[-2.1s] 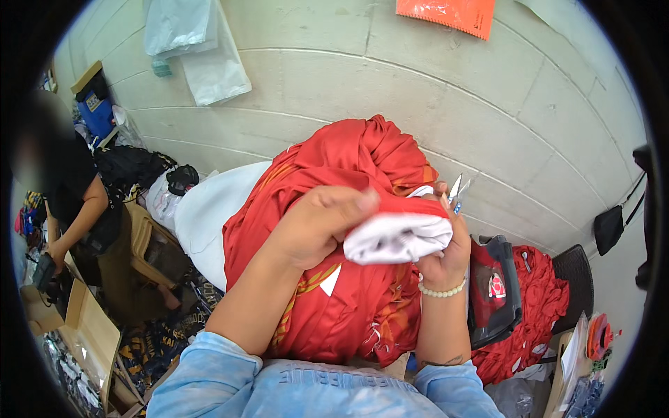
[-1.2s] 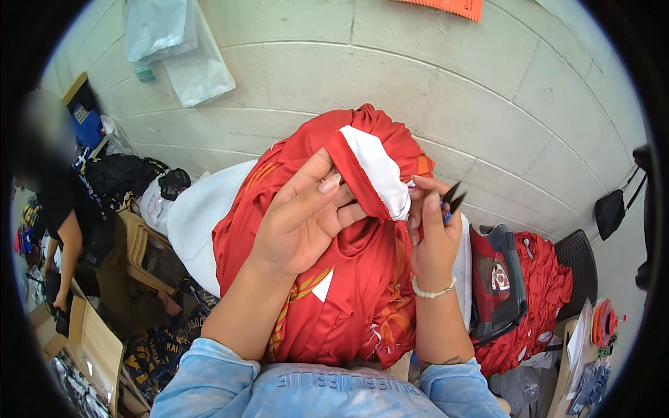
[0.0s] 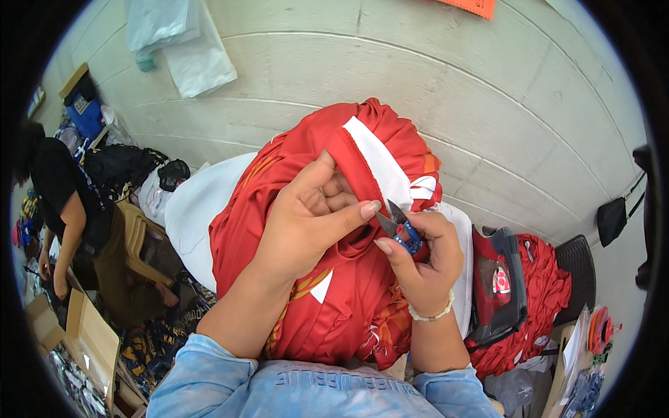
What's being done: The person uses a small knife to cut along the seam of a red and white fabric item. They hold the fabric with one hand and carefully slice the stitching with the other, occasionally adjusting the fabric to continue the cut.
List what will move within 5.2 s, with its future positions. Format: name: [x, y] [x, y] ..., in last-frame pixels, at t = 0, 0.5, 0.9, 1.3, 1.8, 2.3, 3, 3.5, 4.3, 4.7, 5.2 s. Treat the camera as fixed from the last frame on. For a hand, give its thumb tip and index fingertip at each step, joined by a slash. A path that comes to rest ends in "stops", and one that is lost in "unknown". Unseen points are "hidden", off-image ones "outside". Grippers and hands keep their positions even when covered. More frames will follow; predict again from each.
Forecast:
red and white garment: [363, 178] [362, 177] [364, 178] [363, 178] [366, 187] [361, 178] [365, 184] [370, 187] [374, 198] [372, 192] [372, 189]
blue-handled thread snips: [403, 232] [403, 230] [404, 230] [404, 230] [426, 226] [408, 231] [407, 235] [407, 240] [411, 246] [414, 236] [408, 240]
left hand: [373, 207]/[358, 141] [374, 210]/[358, 142] [374, 213]/[361, 144] [374, 212]/[363, 145] [372, 203]/[364, 148] [369, 201]/[363, 148] [377, 217]/[373, 154] [379, 222]/[377, 161] [381, 224]/[383, 170] [373, 210]/[378, 164] [375, 215]/[376, 163]
right hand: [377, 244]/[409, 219] [378, 242]/[408, 220] [382, 242]/[408, 223] [384, 238]/[406, 222] [392, 226]/[406, 209] [384, 242]/[415, 218] [380, 248]/[415, 228] [382, 252]/[411, 229] [386, 246]/[404, 233] [392, 246]/[413, 230] [383, 253]/[411, 232]

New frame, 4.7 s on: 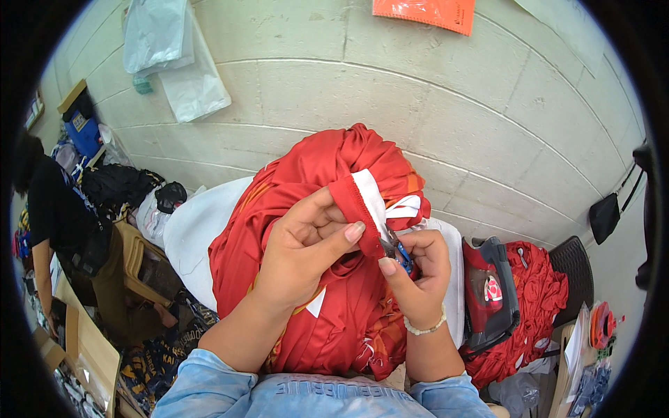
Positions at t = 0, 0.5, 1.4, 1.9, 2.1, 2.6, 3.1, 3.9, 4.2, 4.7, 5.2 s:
red and white garment: [358, 213] [357, 211] [345, 203] [339, 200] [341, 200] [348, 202] [350, 202] [352, 207] [355, 210] [357, 210] [345, 207]
left hand: [358, 230]/[361, 187] [360, 234]/[360, 186] [357, 227]/[333, 164] [359, 232]/[326, 163] [362, 236]/[329, 165] [363, 242]/[335, 167] [365, 239]/[342, 170] [361, 242]/[346, 178] [364, 247]/[354, 182] [367, 245]/[356, 181] [357, 232]/[330, 168]
right hand: [378, 261]/[398, 246] [371, 269]/[396, 248] [375, 255]/[392, 248] [383, 256]/[403, 240] [376, 263]/[398, 240] [376, 268]/[396, 246] [372, 262]/[391, 246] [374, 268]/[397, 246] [376, 269]/[400, 248] [380, 264]/[396, 247] [374, 263]/[390, 257]

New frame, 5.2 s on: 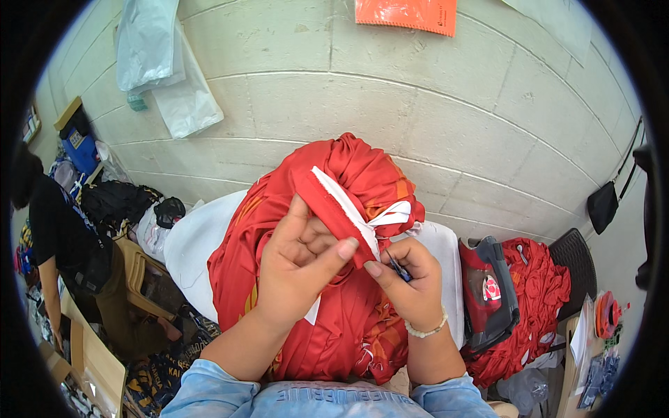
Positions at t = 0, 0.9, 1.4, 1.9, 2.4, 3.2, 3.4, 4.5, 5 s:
blue-handled thread snips: [398, 268] [387, 262] [390, 250] [400, 267] [385, 260] stops
left hand: [347, 240]/[318, 180] [356, 254]/[347, 192] [359, 253]/[341, 191] [336, 229]/[318, 177] [350, 246]/[338, 190] [355, 252]/[346, 192] [357, 256]/[346, 196] [350, 245]/[323, 179] [352, 250]/[328, 181]
right hand: [367, 270]/[383, 264] [368, 276]/[393, 254] [382, 266]/[395, 244] [368, 268]/[382, 261] [367, 277]/[388, 250] [369, 276]/[387, 253] [372, 273]/[390, 254] [367, 277]/[390, 251] [368, 276]/[387, 257]

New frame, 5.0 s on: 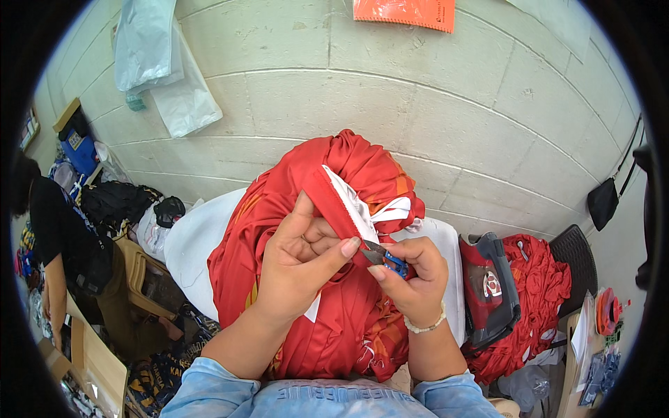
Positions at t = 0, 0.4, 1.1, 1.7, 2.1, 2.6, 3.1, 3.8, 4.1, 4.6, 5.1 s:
blue-handled thread snips: [388, 259] [398, 257] [402, 260] [392, 256] [385, 257] [389, 253] [395, 264] [382, 258] [386, 255] [395, 272] [386, 271]
left hand: [351, 246]/[327, 178] [358, 251]/[319, 176] [345, 234]/[334, 185] [351, 244]/[329, 181] [353, 245]/[329, 180] [355, 245]/[335, 182] [340, 234]/[331, 184] [351, 245]/[342, 192] [352, 245]/[337, 187] [356, 238]/[335, 181] [357, 241]/[336, 184]

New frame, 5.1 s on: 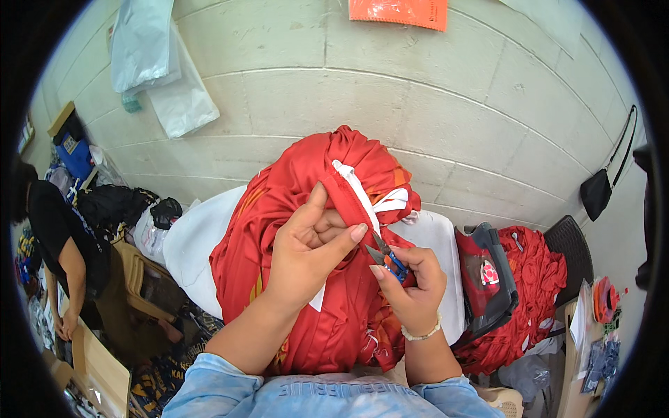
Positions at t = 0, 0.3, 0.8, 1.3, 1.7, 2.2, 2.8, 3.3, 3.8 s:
blue-handled thread snips: [388, 259] [389, 257] [386, 251] [388, 250] [389, 252] [408, 250] [386, 259] [382, 251] [383, 249]
left hand: [359, 229]/[337, 176] [360, 230]/[336, 177] [360, 236]/[339, 178] [360, 240]/[341, 179] [362, 241]/[339, 181] [350, 223]/[347, 183] stops
right hand: [371, 271]/[393, 253] [371, 270]/[394, 252] [367, 261]/[390, 244] [370, 258]/[390, 246] [373, 256]/[390, 248] [393, 256]/[407, 250] [368, 266]/[390, 251] [364, 261]/[387, 246] [366, 258]/[386, 243]

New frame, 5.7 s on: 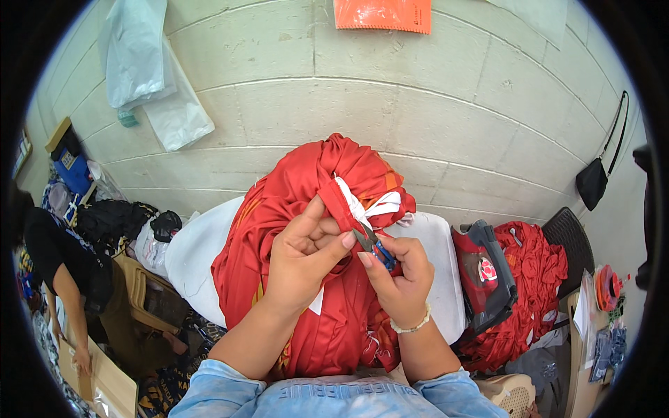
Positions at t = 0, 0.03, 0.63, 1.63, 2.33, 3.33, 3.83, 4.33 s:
red and white garment: [341, 209] [341, 209] [340, 202] [343, 202] [345, 203] [344, 205] [345, 210] [359, 220]
blue-handled thread snips: [375, 248] [375, 248] [380, 244] [403, 237] [387, 238] [398, 255] [402, 253] [416, 252]
left hand: [350, 237]/[337, 187] [351, 237]/[337, 188] [354, 233]/[334, 180] [357, 233]/[335, 178] [359, 240]/[335, 181] [352, 233]/[333, 177] [340, 229]/[342, 207] [357, 248]/[363, 237]
right hand: [361, 258]/[378, 244] [361, 258]/[378, 244] [362, 253]/[382, 240] [383, 252]/[399, 235] [384, 248]/[400, 231] [371, 259]/[388, 236] [376, 251]/[385, 236] [381, 236]/[393, 221]

